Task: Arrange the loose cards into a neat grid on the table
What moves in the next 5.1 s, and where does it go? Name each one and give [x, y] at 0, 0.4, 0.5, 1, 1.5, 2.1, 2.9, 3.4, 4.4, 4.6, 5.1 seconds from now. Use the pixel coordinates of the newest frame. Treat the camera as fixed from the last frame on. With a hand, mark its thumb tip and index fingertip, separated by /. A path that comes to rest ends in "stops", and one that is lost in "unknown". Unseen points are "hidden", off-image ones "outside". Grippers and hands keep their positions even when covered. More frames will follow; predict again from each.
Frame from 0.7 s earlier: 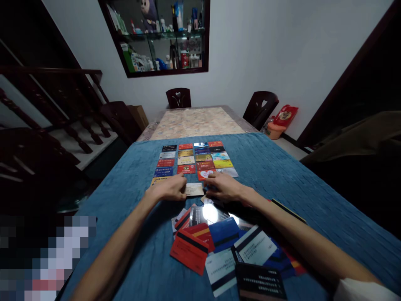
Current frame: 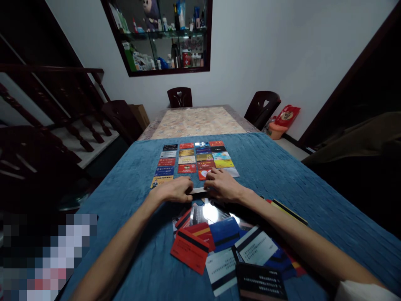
black card with gold print: [198, 191] [199, 185] [200, 184] [201, 185] [201, 181] [203, 177] [208, 183] [207, 183] [201, 180] [200, 181] [201, 177]
left hand: [189, 198]/[188, 198] [184, 191]/[189, 194] [185, 190]/[189, 194] [193, 187]/[189, 194] [198, 183]/[202, 187] [201, 181]/[204, 180] [202, 189]/[206, 188] [199, 187]/[203, 186] [191, 185]/[195, 179] [189, 184]/[195, 178] [191, 183]/[192, 170]
right hand: [207, 192]/[205, 190] [211, 186]/[208, 186] [211, 185]/[209, 187] [211, 184]/[209, 185] [207, 180]/[205, 180] [208, 185]/[204, 181] [216, 183]/[214, 183] [217, 184]/[211, 182] [214, 186]/[205, 173] [214, 186]/[204, 174] [214, 181]/[207, 171]

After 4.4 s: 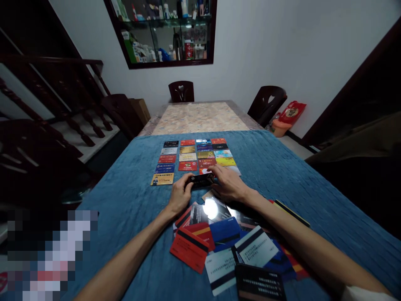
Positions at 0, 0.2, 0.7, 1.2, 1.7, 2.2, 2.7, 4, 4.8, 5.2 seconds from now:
black card with gold print: [202, 179] [201, 179] [202, 176] [202, 172] [191, 172] [187, 177] [187, 177] [188, 176] stops
left hand: [191, 183]/[195, 177] [190, 182]/[195, 176] [192, 182]/[192, 169] [191, 179]/[195, 162] [181, 179]/[185, 165] [179, 183]/[182, 174] [178, 184]/[180, 176] [180, 180]/[183, 176] [181, 180]/[185, 178] [183, 181]/[186, 180]
right hand: [215, 184]/[206, 171] [214, 185]/[205, 172] [215, 179]/[208, 169] [212, 179]/[207, 163] [201, 180]/[197, 165] [196, 184]/[195, 173] [196, 184]/[194, 174] [195, 182]/[196, 174] [199, 182]/[197, 175] [203, 185]/[200, 180]

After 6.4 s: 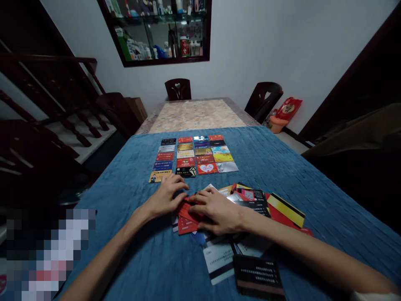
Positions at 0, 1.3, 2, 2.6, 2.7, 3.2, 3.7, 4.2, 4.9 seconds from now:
red card: [188, 214] [196, 204] [197, 190] [198, 192] [198, 192] [194, 185] [194, 187] [192, 183] [186, 161]
left hand: [185, 194]/[189, 193] [191, 207]/[197, 200] [186, 196]/[194, 196] [186, 195]/[196, 193] [187, 195]/[197, 195] [182, 192]/[188, 185] [182, 188]/[187, 182] [182, 184]/[187, 182] [178, 162]/[181, 158]
right hand: [197, 229]/[190, 216] [206, 212]/[196, 199] [205, 190]/[201, 190] [205, 193]/[200, 192] [206, 192]/[201, 193] [207, 186]/[201, 186] [206, 184]/[202, 184] [204, 183]/[196, 178] [197, 162]/[189, 152]

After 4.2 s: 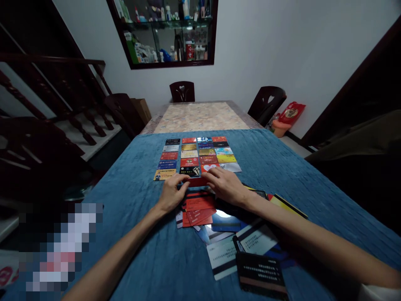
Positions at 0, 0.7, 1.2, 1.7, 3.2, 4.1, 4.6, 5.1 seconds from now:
red card: [197, 181] [192, 160] [189, 142] [187, 138] [189, 140] stops
left hand: [187, 182]/[192, 181] [183, 160]/[186, 157] [183, 150]/[185, 138] [181, 144]/[184, 139] [182, 145]/[186, 143] [202, 159]/[206, 156] [225, 187]/[230, 182] [254, 227]/[252, 198]
right hand: [209, 182]/[201, 177] [202, 161]/[194, 151] [197, 146]/[193, 139] [195, 141]/[193, 140] [195, 143]/[193, 141] [214, 150]/[209, 147] [233, 173]/[229, 171] [258, 218]/[244, 194]

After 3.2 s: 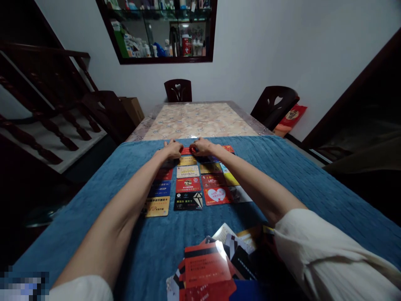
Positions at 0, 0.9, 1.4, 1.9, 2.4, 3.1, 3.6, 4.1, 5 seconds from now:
silver-gray card: hidden [256, 248] [256, 248] [266, 249] [258, 238] [263, 241] [260, 225] [256, 220] [240, 211]
left hand: [178, 157]/[182, 153] [206, 183]/[210, 177] [245, 239]/[252, 226] outside/[292, 263] [271, 271]/[272, 239] outside/[270, 281] [276, 268]/[266, 275] [262, 256]/[268, 265] [255, 250]/[263, 231]
right hand: [194, 154]/[192, 152] [220, 167]/[213, 162] [251, 206]/[243, 200] outside/[275, 250] [296, 289]/[271, 244] outside/[281, 262] [294, 258]/[281, 253] [299, 251]/[292, 251] [272, 250]/[253, 240]

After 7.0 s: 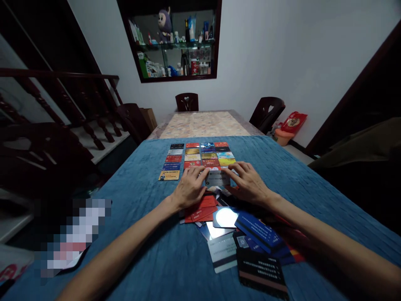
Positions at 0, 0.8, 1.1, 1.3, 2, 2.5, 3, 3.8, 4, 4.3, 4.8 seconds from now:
silver-gray card: [217, 178] [188, 159] [179, 153] [175, 151] [174, 149] [174, 150] [174, 150] stops
left hand: [205, 186]/[211, 169] [180, 167]/[184, 157] [173, 161]/[176, 153] [172, 158]/[173, 151] [169, 155]/[171, 152] [169, 156]/[171, 155] [169, 156]/[171, 155] [177, 158]/[178, 159] [184, 167]/[186, 166] [194, 183]/[199, 179] [195, 211]/[201, 198]
right hand: [225, 182]/[219, 169] [197, 166]/[194, 157] [188, 160]/[187, 155] [184, 157]/[184, 154] [182, 155]/[181, 153] [182, 155]/[181, 154] [182, 154]/[182, 154] [190, 161]/[189, 158] [193, 167]/[192, 164] [200, 182]/[197, 178] [206, 208]/[204, 197]

